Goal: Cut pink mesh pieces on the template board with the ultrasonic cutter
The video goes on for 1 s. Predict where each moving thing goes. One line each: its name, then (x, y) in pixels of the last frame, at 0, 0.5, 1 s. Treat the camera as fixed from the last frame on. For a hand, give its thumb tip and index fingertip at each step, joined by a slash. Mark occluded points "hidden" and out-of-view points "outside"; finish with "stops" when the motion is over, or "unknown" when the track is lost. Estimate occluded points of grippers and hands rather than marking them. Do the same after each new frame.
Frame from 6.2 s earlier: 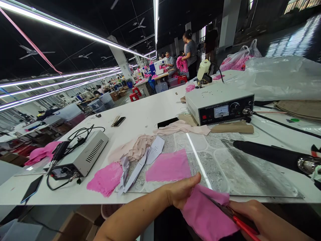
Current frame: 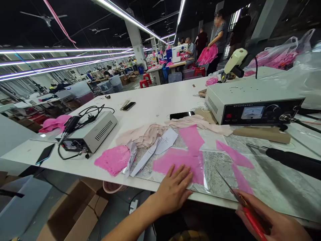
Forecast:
large pink mesh piece: (181, 164) (187, 174) (187, 174)
left hand: (192, 193)/(197, 176) (193, 207)/(196, 206) (190, 195)/(193, 195)

